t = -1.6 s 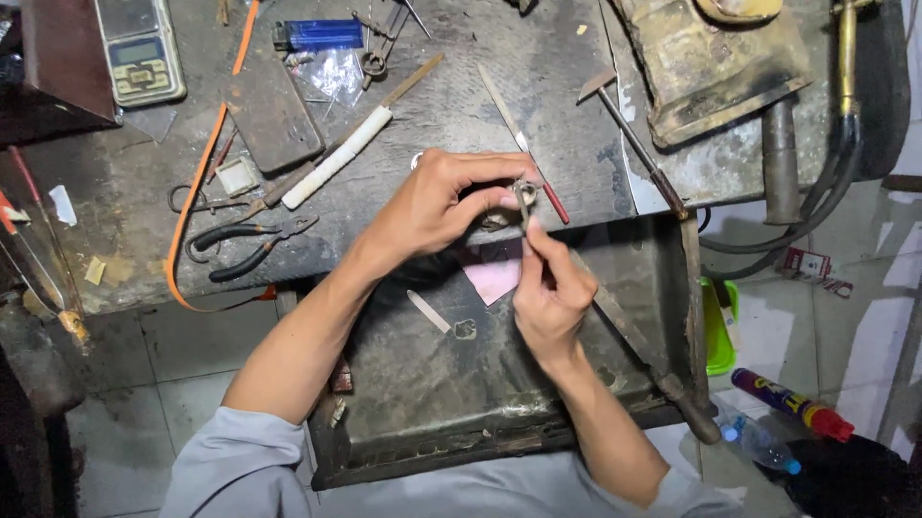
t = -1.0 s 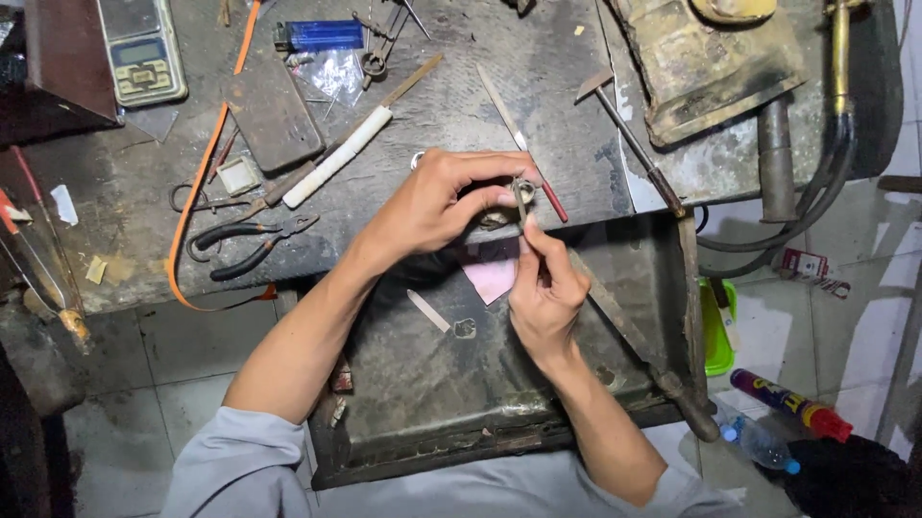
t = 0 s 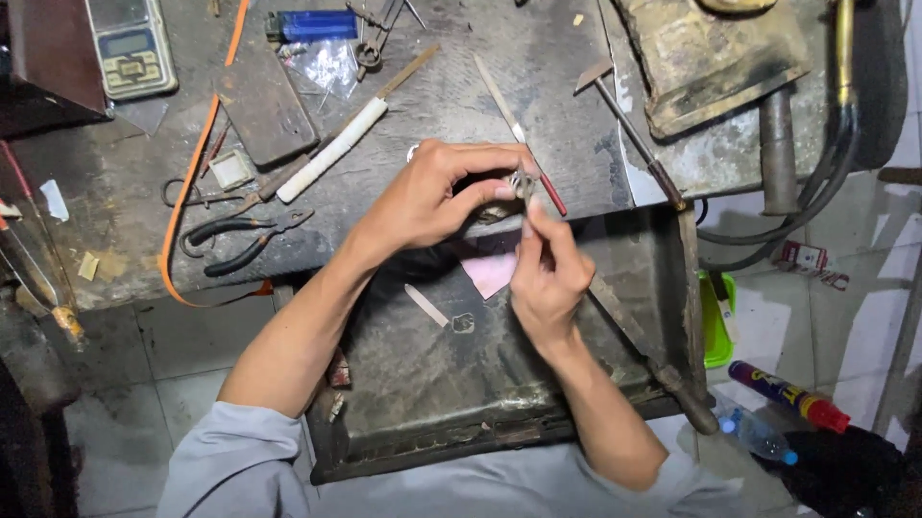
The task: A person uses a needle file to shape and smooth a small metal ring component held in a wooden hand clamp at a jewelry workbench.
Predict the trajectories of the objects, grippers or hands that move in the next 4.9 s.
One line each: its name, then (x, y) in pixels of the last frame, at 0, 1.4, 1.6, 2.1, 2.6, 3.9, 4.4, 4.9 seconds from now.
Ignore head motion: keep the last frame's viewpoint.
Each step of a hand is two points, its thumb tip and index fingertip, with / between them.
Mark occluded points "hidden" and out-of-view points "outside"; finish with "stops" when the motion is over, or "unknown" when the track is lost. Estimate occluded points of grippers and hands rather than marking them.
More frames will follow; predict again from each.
thin steel needle file: (527, 199) (527, 208) (525, 195) (527, 189) (533, 211) (530, 192) (581, 190) (538, 173)
right hand: (534, 221)/(527, 209) (534, 225)/(529, 213) (533, 221)/(528, 206) (541, 212)/(534, 195) (539, 238)/(534, 226) (542, 220)/(535, 204) (586, 191)/(568, 166) (570, 198)/(549, 185)

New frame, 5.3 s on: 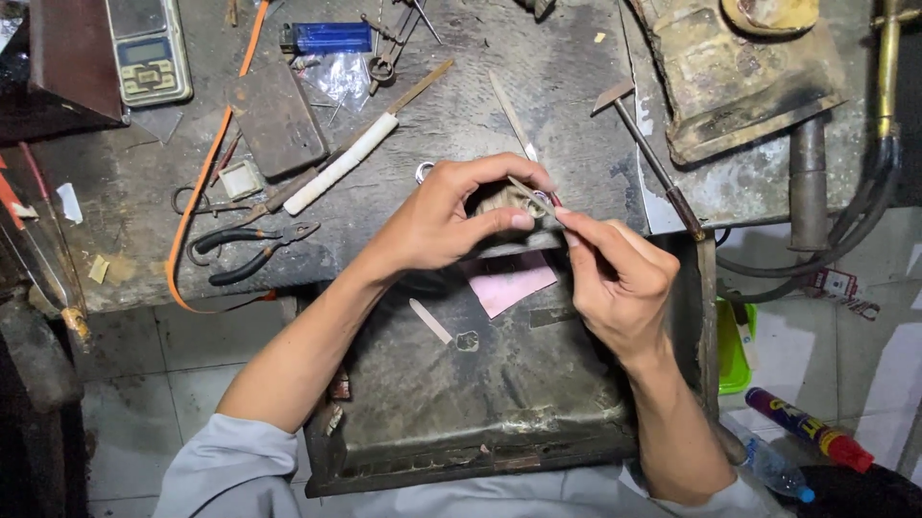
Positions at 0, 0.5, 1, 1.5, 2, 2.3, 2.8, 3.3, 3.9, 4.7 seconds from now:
thin steel needle file: (543, 204) (549, 221) (549, 212) (548, 201) (554, 204) (549, 202) (550, 220) (549, 224) (545, 224) (540, 219)

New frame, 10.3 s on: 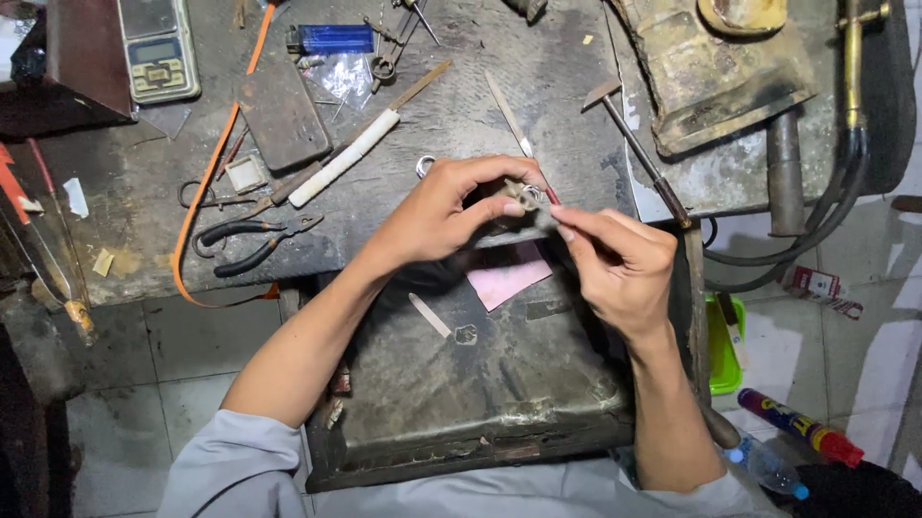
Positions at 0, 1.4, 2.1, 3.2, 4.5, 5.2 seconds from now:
thin steel needle file: (543, 204) (547, 198) (572, 208) (548, 192) (542, 201) (542, 204)
left hand: (527, 209)/(540, 186) (523, 205)/(538, 185) (528, 205)/(519, 170) (532, 207)/(541, 181) stops
right hand: (563, 220)/(553, 218) (567, 217)/(552, 210) (586, 215)/(575, 205) (571, 212)/(555, 207) (559, 220)/(548, 213) (559, 217)/(548, 213)

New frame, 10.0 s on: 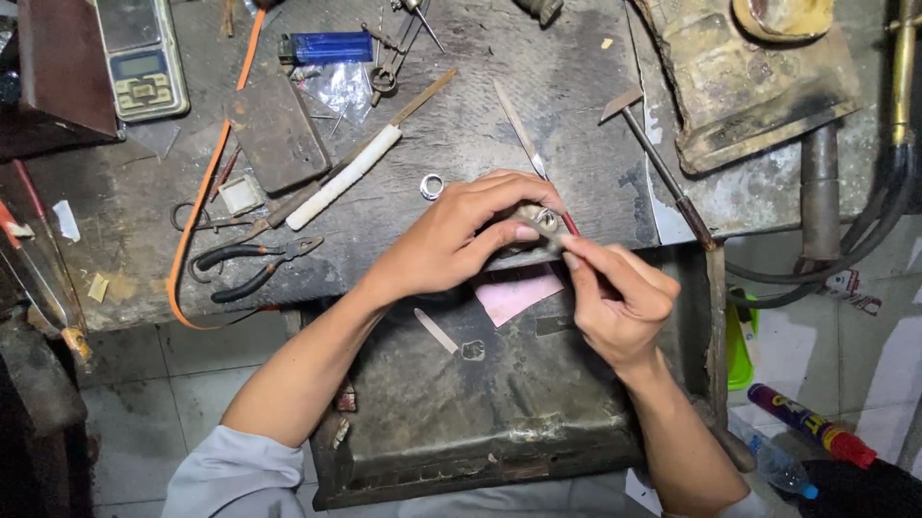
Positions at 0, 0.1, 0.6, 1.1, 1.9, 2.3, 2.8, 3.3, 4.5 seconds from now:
thin steel needle file: (550, 236) (563, 222) (559, 233) (549, 237) (551, 240) (551, 237) (548, 235) (549, 237) (558, 232)

